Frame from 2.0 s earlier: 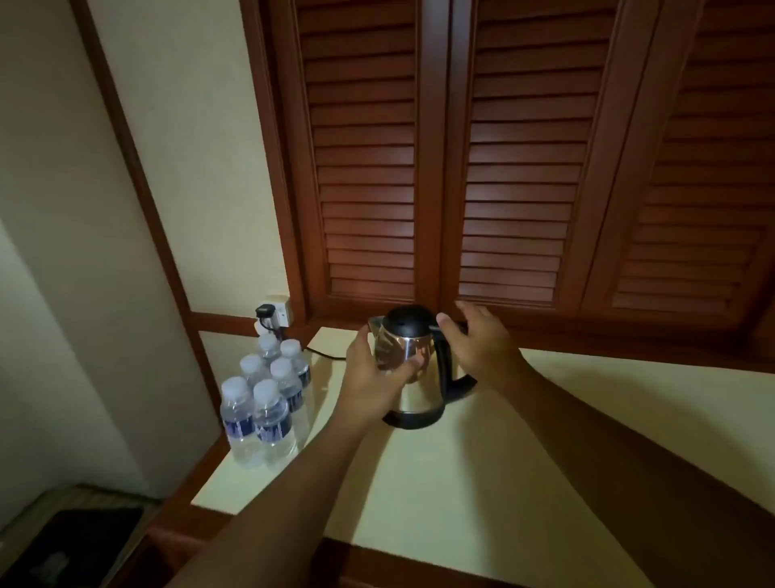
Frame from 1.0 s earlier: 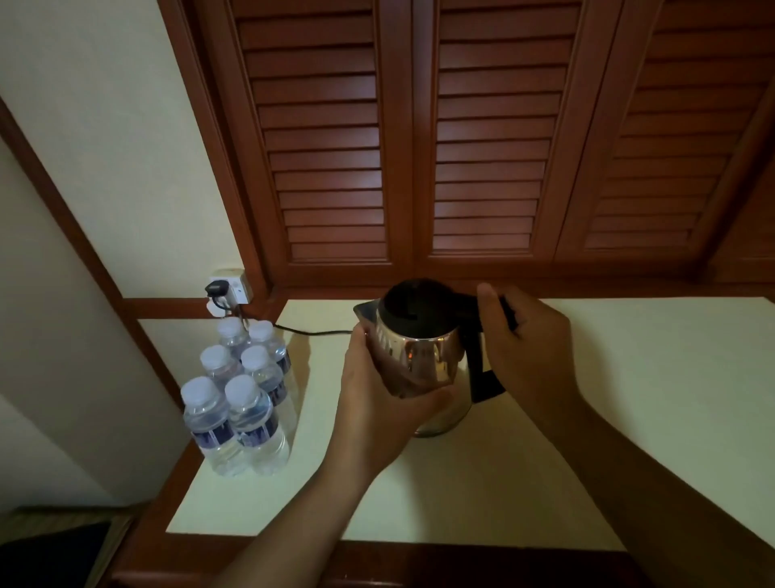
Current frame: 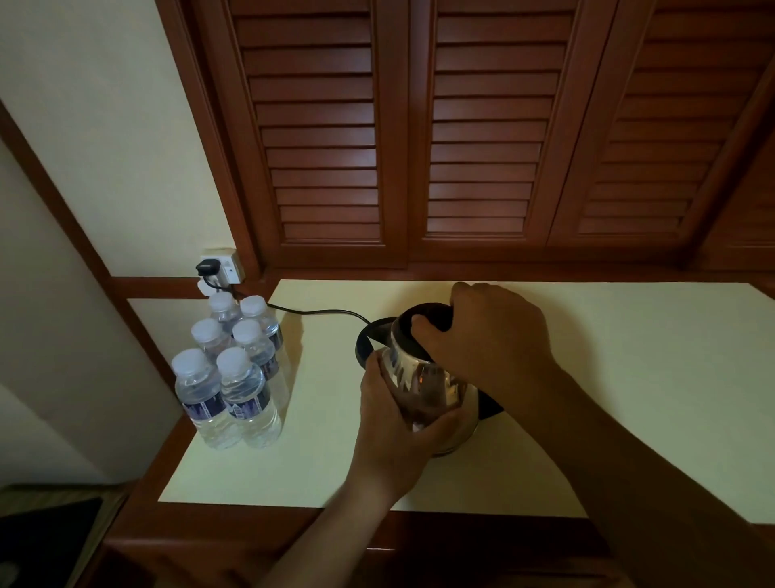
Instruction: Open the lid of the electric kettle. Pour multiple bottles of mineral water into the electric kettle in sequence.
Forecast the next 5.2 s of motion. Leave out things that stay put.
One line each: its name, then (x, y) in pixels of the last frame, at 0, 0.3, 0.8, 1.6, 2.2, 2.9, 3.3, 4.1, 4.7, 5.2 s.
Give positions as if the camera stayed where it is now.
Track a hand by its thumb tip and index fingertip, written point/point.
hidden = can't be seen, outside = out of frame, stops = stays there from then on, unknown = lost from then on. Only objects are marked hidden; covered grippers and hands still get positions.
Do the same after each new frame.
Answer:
small water bottle with blue label: (248, 399) (248, 399) (248, 399) (248, 399) (244, 400) (341, 393) (418, 444) (446, 480) (411, 458) (359, 392)
white bottle cap: (232, 361) (232, 361) (232, 361) (232, 361) (234, 360) (354, 339) (441, 362) (534, 424) hidden hidden
left hand: (460, 408)/(407, 343) (459, 409)/(401, 340) (457, 415)/(407, 345) (358, 422)/(345, 382) (201, 439)/(184, 408) (382, 412)/(346, 365) (473, 479)/(451, 408) (497, 511)/(484, 464) (444, 483)/(438, 436) (401, 410)/(386, 361)
right hand: (414, 306)/(452, 309) (428, 297)/(457, 318) (535, 303)/(507, 311) (413, 440)/(403, 427) (193, 381)/(227, 360) (294, 339)/(376, 359) (412, 390)/(460, 396) (552, 454)/(549, 426) (486, 463)/(517, 415) (474, 468)/(508, 401)

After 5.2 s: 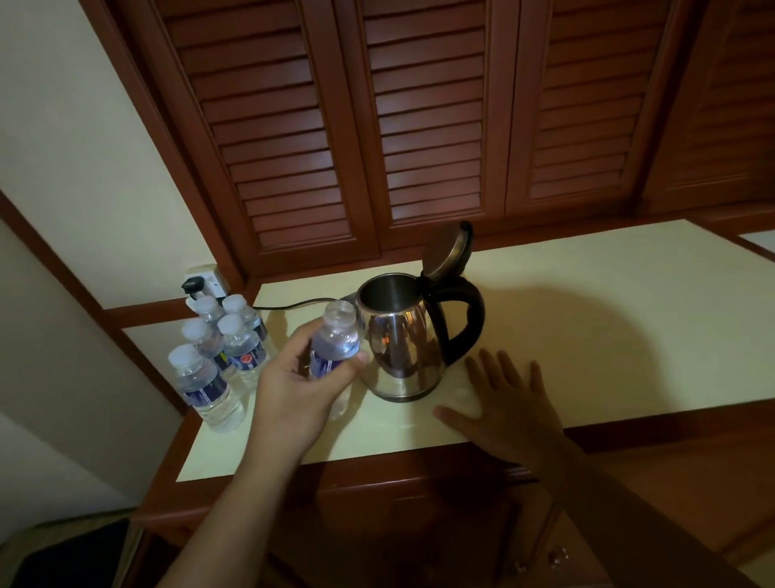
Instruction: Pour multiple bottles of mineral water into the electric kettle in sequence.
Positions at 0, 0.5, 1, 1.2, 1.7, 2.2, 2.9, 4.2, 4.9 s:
small water bottle with blue label: (333, 358) (328, 295) (324, 286) (325, 283) (326, 271) (335, 252) (325, 286) (494, 401) (748, 250)
left hand: (362, 359)/(346, 323) (349, 308)/(339, 271) (334, 298)/(335, 251) (332, 296)/(338, 255) (328, 298)/(342, 263) (329, 283)/(360, 252) (336, 286)/(340, 242) (530, 384)/(541, 400) (764, 284)/(761, 240)
right hand: (442, 408)/(470, 351) (443, 408)/(470, 353) (444, 407)/(470, 353) (444, 406)/(470, 353) (444, 407)/(470, 354) (444, 405)/(470, 353) (460, 401)/(465, 387) (547, 355)/(544, 333) (767, 206)/(773, 235)

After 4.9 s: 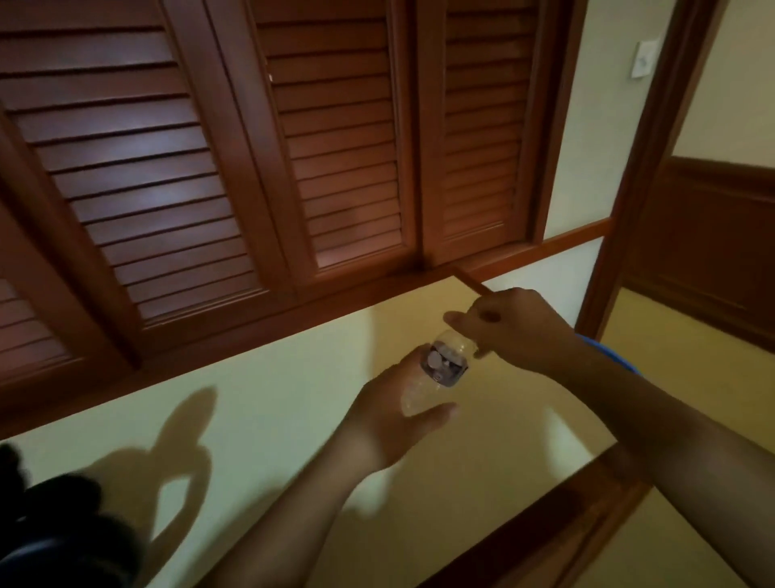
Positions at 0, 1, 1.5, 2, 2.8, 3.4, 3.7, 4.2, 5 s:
small water bottle with blue label: (440, 369) (464, 269) (453, 258) stops
left hand: (462, 404)/(452, 351) (474, 290)/(464, 273) (464, 276)/(449, 267) (430, 313)/(429, 291) outside outside outside unknown
right hand: (447, 316)/(466, 338) (504, 291)/(493, 286) (505, 315)/(485, 307) (460, 332)/(452, 317) outside unknown

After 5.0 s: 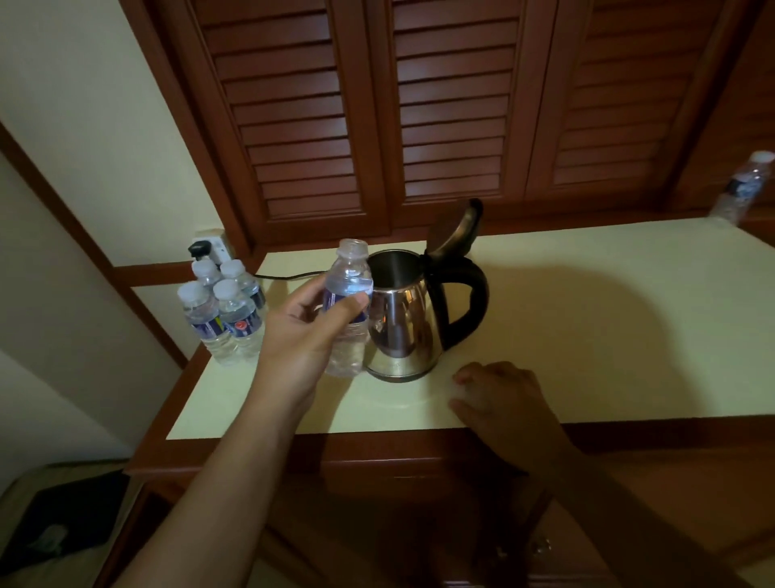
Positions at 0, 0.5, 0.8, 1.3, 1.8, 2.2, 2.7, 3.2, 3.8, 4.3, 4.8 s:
small water bottle with blue label: (348, 308) (325, 272) (321, 261) (322, 252) (333, 233) (343, 225) (344, 223) (341, 292) (422, 349) (611, 309) (774, 226)
white bottle cap: hidden hidden hidden hidden hidden hidden hidden (456, 346) (477, 323) (656, 259) outside
left hand: (358, 297)/(350, 267) (355, 282)/(342, 239) (346, 274)/(338, 227) (337, 274)/(342, 223) (336, 267)/(360, 226) (340, 259)/(370, 228) (337, 254)/(368, 223) (373, 305)/(360, 271) (444, 368)/(453, 343) (628, 275)/(673, 320) outside/(772, 196)
right hand: (450, 400)/(456, 380) (438, 398)/(482, 338) (440, 398)/(483, 338) (441, 398)/(483, 338) (440, 398)/(483, 339) (441, 397)/(482, 338) (449, 399)/(459, 381) (449, 357)/(449, 334) (488, 330)/(470, 293) (670, 259)/(633, 232) outside

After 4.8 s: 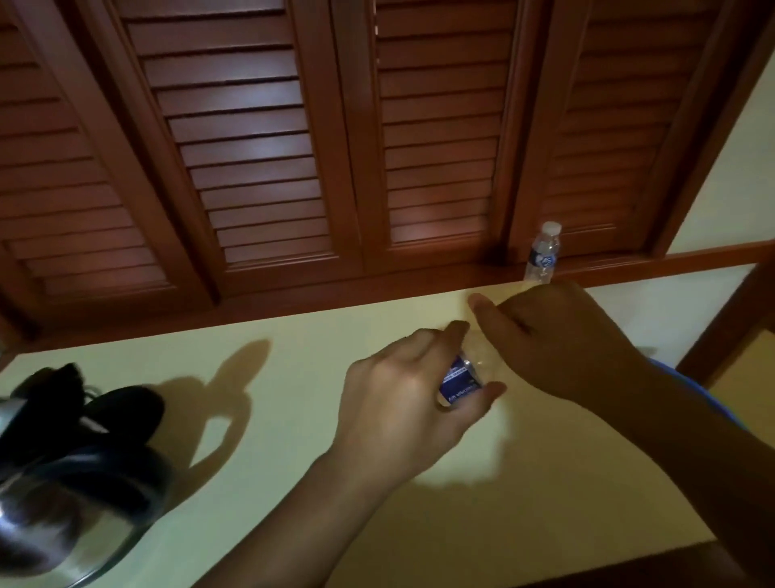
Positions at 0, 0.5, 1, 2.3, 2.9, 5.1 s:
small water bottle with blue label: (461, 376) (553, 326) (559, 297) (506, 266) stops
white bottle cap: (440, 359) (550, 281) (568, 262) (512, 236) stops
left hand: (501, 389)/(467, 331) (550, 358)/(554, 319) (554, 332)/(553, 297) (465, 321)/(473, 289) (136, 566)/(109, 506) outside
right hand: (474, 295)/(505, 344) (581, 261)/(566, 248) (587, 260)/(578, 236) (497, 346)/(491, 316) (164, 529)/(131, 483) outside

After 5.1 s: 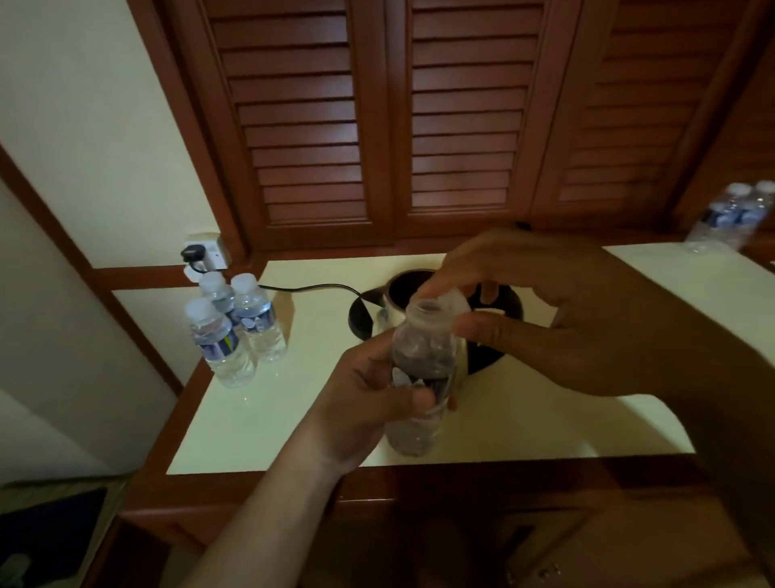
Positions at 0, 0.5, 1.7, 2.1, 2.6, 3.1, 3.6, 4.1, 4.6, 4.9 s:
small water bottle with blue label: (421, 378) (418, 394) (344, 287) (347, 270) (353, 257) (365, 244) (374, 234) (395, 339) (506, 382) (635, 375)
white bottle cap: (452, 303) hidden hidden hidden hidden hidden hidden (496, 365) (569, 358) (706, 329)
left hand: (448, 385)/(454, 358) (436, 408)/(432, 360) (361, 310)/(359, 254) (347, 298)/(365, 248) (339, 293)/(372, 245) (349, 278)/(392, 238) (357, 256)/(401, 231) (404, 367)/(401, 308) (508, 414)/(526, 373) (653, 380)/(642, 381)
right hand: (458, 317)/(436, 286) (493, 412)/(501, 402) (474, 423)/(509, 365) (473, 422)/(509, 363) (475, 421)/(509, 363) (477, 417)/(509, 362) (494, 419)/(496, 401) (492, 382)/(493, 351) (575, 377)/(556, 333) (708, 347)/(686, 300)

